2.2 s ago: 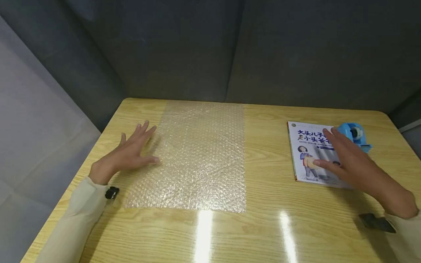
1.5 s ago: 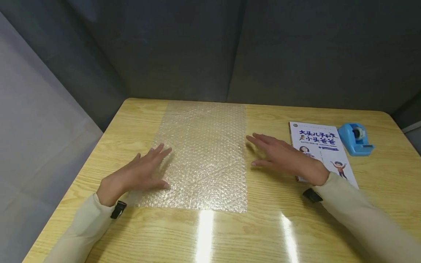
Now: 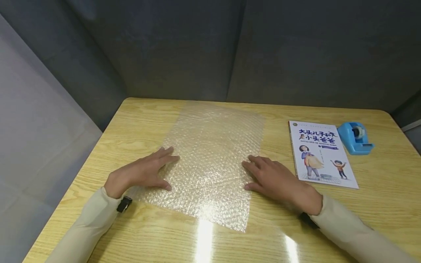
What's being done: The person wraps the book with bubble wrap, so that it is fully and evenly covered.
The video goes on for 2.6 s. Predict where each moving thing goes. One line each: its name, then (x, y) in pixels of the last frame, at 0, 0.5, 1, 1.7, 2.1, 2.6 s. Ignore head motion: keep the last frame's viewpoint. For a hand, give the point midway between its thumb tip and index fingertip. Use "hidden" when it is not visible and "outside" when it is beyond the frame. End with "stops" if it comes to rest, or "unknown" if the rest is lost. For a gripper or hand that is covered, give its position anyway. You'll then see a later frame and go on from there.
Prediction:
clear bubble wrap sheet: (209, 156) (213, 159) (215, 160) (218, 162) stops
left hand: (182, 171) (184, 172) (185, 172) (185, 171) (184, 170) (190, 157)
right hand: (249, 172) (251, 180) (251, 186) (251, 195) (251, 194) (254, 184)

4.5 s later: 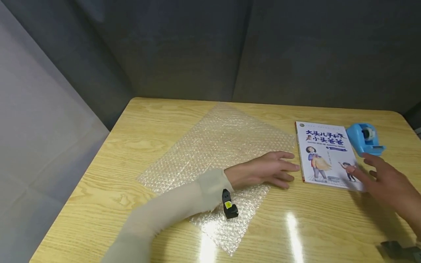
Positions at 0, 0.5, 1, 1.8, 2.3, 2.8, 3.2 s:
white illustrated children's book: (328, 154) (328, 154) (328, 154) (329, 156) (327, 155) (324, 151) (313, 152)
left hand: (300, 162) (308, 163) (312, 166) (317, 171) (316, 167) (306, 162) (293, 161)
right hand: (360, 159) (362, 161) (360, 162) (359, 167) (355, 166) (348, 162) (336, 159)

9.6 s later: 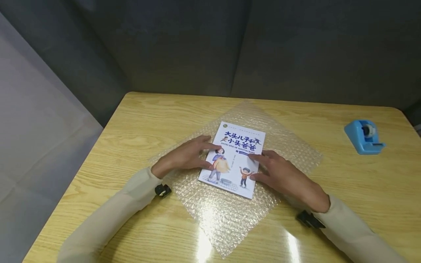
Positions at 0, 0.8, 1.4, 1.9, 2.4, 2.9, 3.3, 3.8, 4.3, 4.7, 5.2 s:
left hand: (222, 158) (209, 152) (192, 148) (172, 147) (184, 157) (217, 217) (219, 217) (217, 216) (221, 201) (227, 175) (230, 159)

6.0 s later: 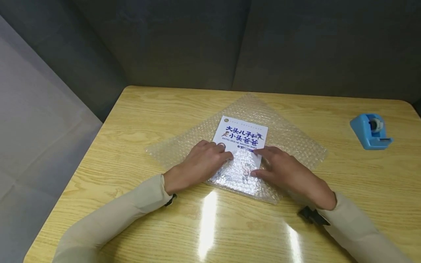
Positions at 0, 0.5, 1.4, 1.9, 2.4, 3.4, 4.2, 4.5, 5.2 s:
left hand: (234, 158) (230, 159) (235, 177) (236, 169) (238, 166) (238, 165) unknown
right hand: (256, 161) (256, 161) (257, 161) (256, 161) (256, 161) (256, 161) (263, 147) (264, 135) (263, 115)

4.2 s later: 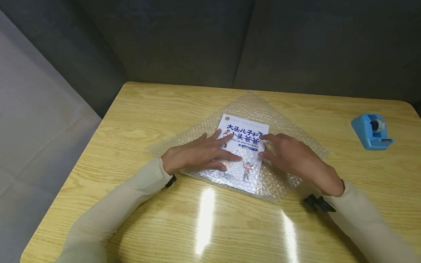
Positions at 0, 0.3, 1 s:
right hand: (264, 146) (265, 133) (264, 113)

